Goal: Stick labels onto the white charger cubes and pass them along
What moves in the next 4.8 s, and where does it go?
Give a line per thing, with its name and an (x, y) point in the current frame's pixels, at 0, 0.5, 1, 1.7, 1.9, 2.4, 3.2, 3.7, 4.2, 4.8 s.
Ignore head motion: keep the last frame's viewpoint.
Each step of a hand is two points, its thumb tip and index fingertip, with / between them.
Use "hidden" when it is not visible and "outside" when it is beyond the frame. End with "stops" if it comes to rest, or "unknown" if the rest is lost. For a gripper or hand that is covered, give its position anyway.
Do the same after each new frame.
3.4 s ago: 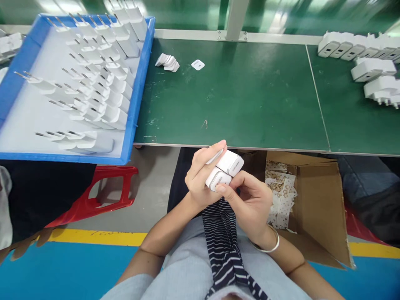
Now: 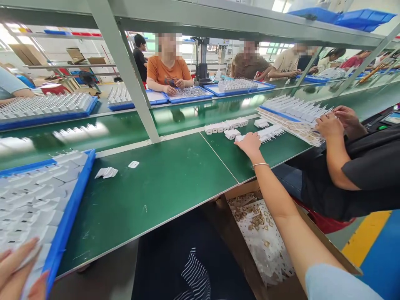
pair of white charger cubes: (241, 139) (225, 158) (184, 228) outside outside outside outside outside outside outside
right hand: (235, 143)/(247, 135) (217, 165)/(233, 149) (188, 239)/(200, 210) outside/(199, 267) outside/(200, 274) (202, 286)/(192, 287) outside/(193, 291) outside outside outside

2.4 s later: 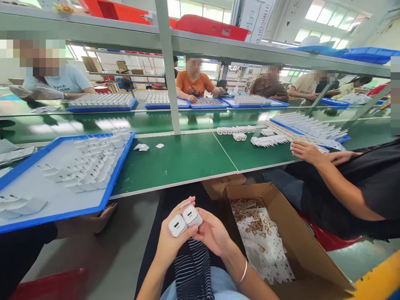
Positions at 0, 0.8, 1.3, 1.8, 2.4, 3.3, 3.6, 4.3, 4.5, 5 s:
pair of white charger cubes: (184, 221) (180, 236) (190, 248) (189, 247) (188, 244) (192, 240) (189, 229) (178, 246) (179, 245) (185, 239)
white square label: hidden hidden (196, 223) (211, 229) (182, 253) (189, 244) (184, 232) (167, 241) (169, 240) (181, 246)
white square label: hidden hidden hidden hidden hidden hidden hidden (189, 226) (191, 223) (201, 231)
left hand: (198, 224)/(195, 205) (188, 249)/(192, 215) (206, 266)/(204, 230) (206, 255)/(202, 232) (198, 245)/(197, 227) (196, 240)/(199, 227) (201, 235)/(197, 220) (176, 254)/(196, 234) (179, 253)/(196, 236) (198, 241)/(193, 221)
right hand: (198, 210)/(191, 216) (189, 223)/(191, 219) (201, 227)/(202, 232) (214, 232)/(217, 241) (188, 254)/(191, 259) (188, 243)/(203, 248) (194, 228)/(200, 237) (192, 234)/(194, 230) (193, 226)/(194, 228) (202, 227)/(209, 237)

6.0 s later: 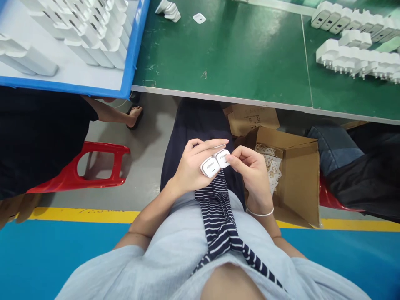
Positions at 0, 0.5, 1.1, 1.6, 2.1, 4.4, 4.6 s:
pair of white charger cubes: (216, 163) (212, 158) (207, 156) (203, 157) (19, 59) hidden hidden
white square label: (210, 167) (205, 161) (199, 159) (194, 160) hidden hidden hidden
white square label: (223, 158) (219, 154) (215, 152) (210, 153) hidden hidden hidden
left hand: (223, 165)/(229, 152) (226, 164)/(227, 146) (224, 165)/(224, 145) (218, 164)/(217, 144) (65, 87)/(74, 89) unknown
right hand: (223, 157)/(234, 167) (222, 152)/(236, 165) (216, 159)/(223, 165) (207, 160)/(216, 164) (197, 155)/(203, 163) unknown

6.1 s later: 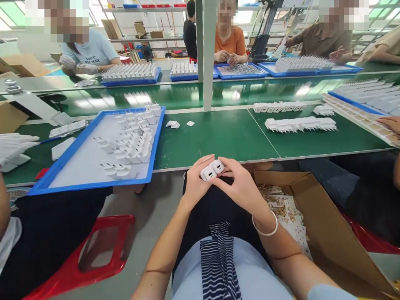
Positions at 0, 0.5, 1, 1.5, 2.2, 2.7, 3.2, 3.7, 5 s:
pair of white charger cubes: (212, 170) (211, 194) (212, 193) (213, 193) (213, 196) (212, 196) (210, 194) (209, 193) (200, 198)
white square label: hidden (220, 180) (229, 186) (222, 186) (221, 188) (219, 187) (216, 186) (215, 186) (219, 206)
left hand: (218, 172)/(217, 160) (213, 198)/(225, 189) (226, 194)/(222, 176) (225, 192)/(220, 176) (224, 193)/(220, 178) (221, 194)/(218, 178) (222, 194)/(216, 177) (222, 195)/(215, 178) (226, 217)/(216, 198)
right hand: (212, 176)/(215, 161) (223, 186)/(222, 187) (233, 187)/(234, 195) (226, 187)/(229, 198) (223, 187)/(231, 201) (220, 185)/(231, 198) (218, 185)/(229, 197) (219, 183)/(226, 200) (225, 212)/(230, 224)

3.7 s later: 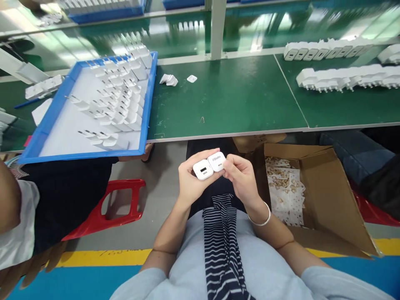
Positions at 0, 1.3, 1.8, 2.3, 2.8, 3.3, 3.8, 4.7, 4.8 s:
pair of white charger cubes: (209, 166) (210, 184) (193, 197) (195, 192) (208, 149) (193, 190) (181, 195) (211, 148) (210, 146)
white square label: (217, 162) (220, 184) (200, 197) (201, 187) (214, 144) (199, 184) (186, 189) hidden hidden
small stack of white labels: hidden hidden hidden hidden (161, 82) (161, 82) (165, 80) (220, 130) (218, 128)
left hand: (225, 173)/(218, 153) (227, 195)/(217, 175) (208, 203)/(199, 186) (208, 195)/(201, 183) (222, 154)/(216, 133) (208, 189)/(198, 173) (195, 195)/(186, 182) (213, 150)/(221, 127) (213, 148)/(219, 122)
right hand: (223, 159)/(229, 178) (228, 194)/(231, 202) (202, 203)/(212, 208) (203, 190)/(212, 199) (225, 135)/(228, 147) (163, 87)/(159, 79) (164, 85)/(161, 81) (221, 138)/(219, 131) (220, 138)/(217, 130)

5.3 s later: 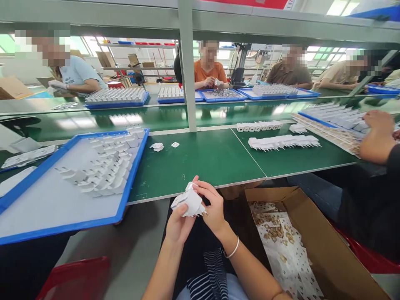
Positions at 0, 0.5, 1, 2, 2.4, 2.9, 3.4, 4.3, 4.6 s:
pair of white charger cubes: (189, 203) (194, 218) (196, 219) (194, 215) (194, 215) (194, 217) (194, 219) (192, 216) (192, 214)
white square label: hidden (200, 215) (203, 217) (200, 206) (199, 207) stops
small stack of white labels: (192, 185) (195, 198) (195, 200) (183, 201) (182, 202) (184, 205) (186, 206) (185, 203) (184, 202)
left hand: (187, 201)/(193, 180) (207, 233)/(208, 209) (211, 233)/(208, 208) (202, 214)/(198, 199) (203, 215)/(197, 199) (201, 216)/(198, 201) (200, 218)/(198, 202) (198, 215)/(199, 201) (199, 213)/(198, 200)
right hand: (194, 195)/(190, 187) (200, 202)/(201, 198) (202, 201)/(205, 204) (201, 221)/(207, 231) (196, 225)/(202, 230) (196, 225)/(202, 231) (195, 224)/(203, 232) (193, 222)/(203, 230) (193, 219)/(203, 228)

